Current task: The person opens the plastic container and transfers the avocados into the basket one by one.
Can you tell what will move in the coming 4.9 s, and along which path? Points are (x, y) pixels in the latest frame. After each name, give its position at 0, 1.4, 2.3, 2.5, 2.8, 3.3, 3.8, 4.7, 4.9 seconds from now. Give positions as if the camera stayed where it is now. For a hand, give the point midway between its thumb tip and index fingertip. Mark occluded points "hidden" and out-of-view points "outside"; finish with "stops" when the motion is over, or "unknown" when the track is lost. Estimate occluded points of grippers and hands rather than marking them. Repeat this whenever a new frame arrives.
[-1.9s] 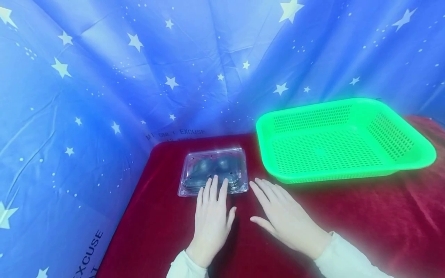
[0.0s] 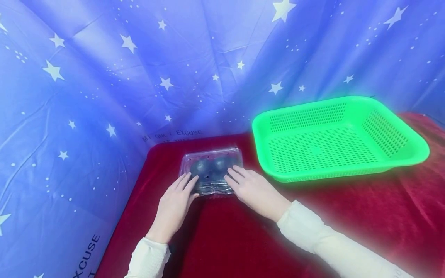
left hand: (204, 187) (198, 184) (196, 187) (196, 187) (195, 186) (195, 186) (194, 185) (190, 177) (187, 174)
right hand: (238, 184) (235, 183) (235, 182) (236, 182) (237, 181) (235, 185) (234, 181) (231, 173) (230, 169)

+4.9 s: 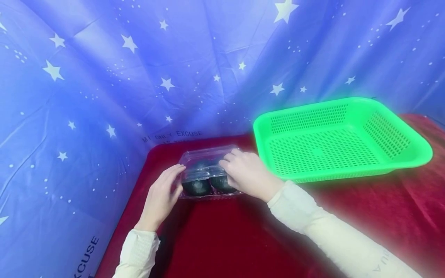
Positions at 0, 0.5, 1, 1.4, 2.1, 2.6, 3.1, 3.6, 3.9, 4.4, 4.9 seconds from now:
clear plastic clamshell container: (211, 171) (210, 171) (210, 170) (210, 169) (210, 165) (211, 164) (211, 162) (210, 161) (212, 159) (213, 166) (213, 166)
left hand: (187, 175) (181, 166) (178, 159) (178, 155) (176, 147) (175, 140) (174, 136) (178, 137) (180, 141) (182, 151) (183, 162)
right hand: (231, 170) (229, 153) (233, 148) (234, 144) (233, 140) (235, 134) (235, 133) (239, 134) (238, 138) (232, 151) (228, 169)

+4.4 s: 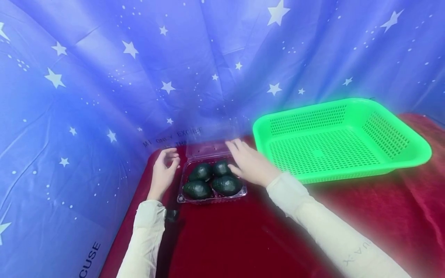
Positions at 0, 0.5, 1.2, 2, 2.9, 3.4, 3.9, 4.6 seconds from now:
dark green avocado: (226, 185) (226, 185) (225, 186) (224, 185) (224, 182) (227, 174) (237, 166) (248, 157)
left hand: (182, 154) (184, 165) (188, 176) stops
right hand: (232, 154) (229, 172) (229, 187) (228, 186) (228, 183) (231, 175) (241, 166) (252, 157)

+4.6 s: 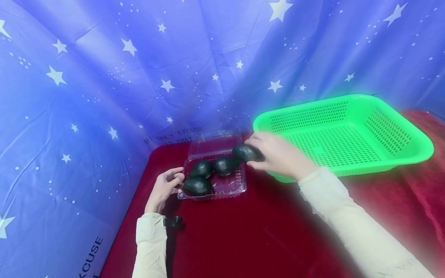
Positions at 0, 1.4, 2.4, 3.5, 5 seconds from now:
dark green avocado: (248, 154) (272, 148) (282, 154) (283, 162) hidden
right hand: (252, 154) (276, 148) (289, 159) (287, 158) (247, 158)

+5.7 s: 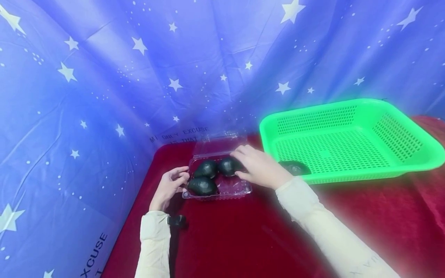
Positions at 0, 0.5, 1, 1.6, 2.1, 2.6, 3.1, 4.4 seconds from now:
dark green avocado: (230, 166) (228, 168) (228, 170) (228, 175) (227, 174) (228, 168) (232, 159) (263, 144)
right hand: (239, 164) (233, 168) (231, 173) (230, 178) (229, 177) (230, 169) (233, 161) (263, 144)

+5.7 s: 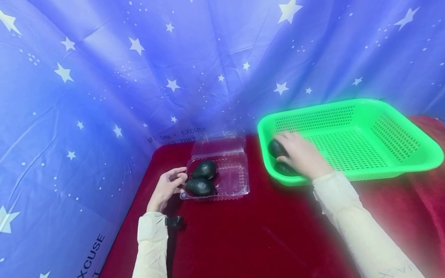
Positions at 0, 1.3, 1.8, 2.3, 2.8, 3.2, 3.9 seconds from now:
right hand: (282, 148) (279, 149) (256, 151) (237, 161) (224, 174) (213, 179) (205, 185)

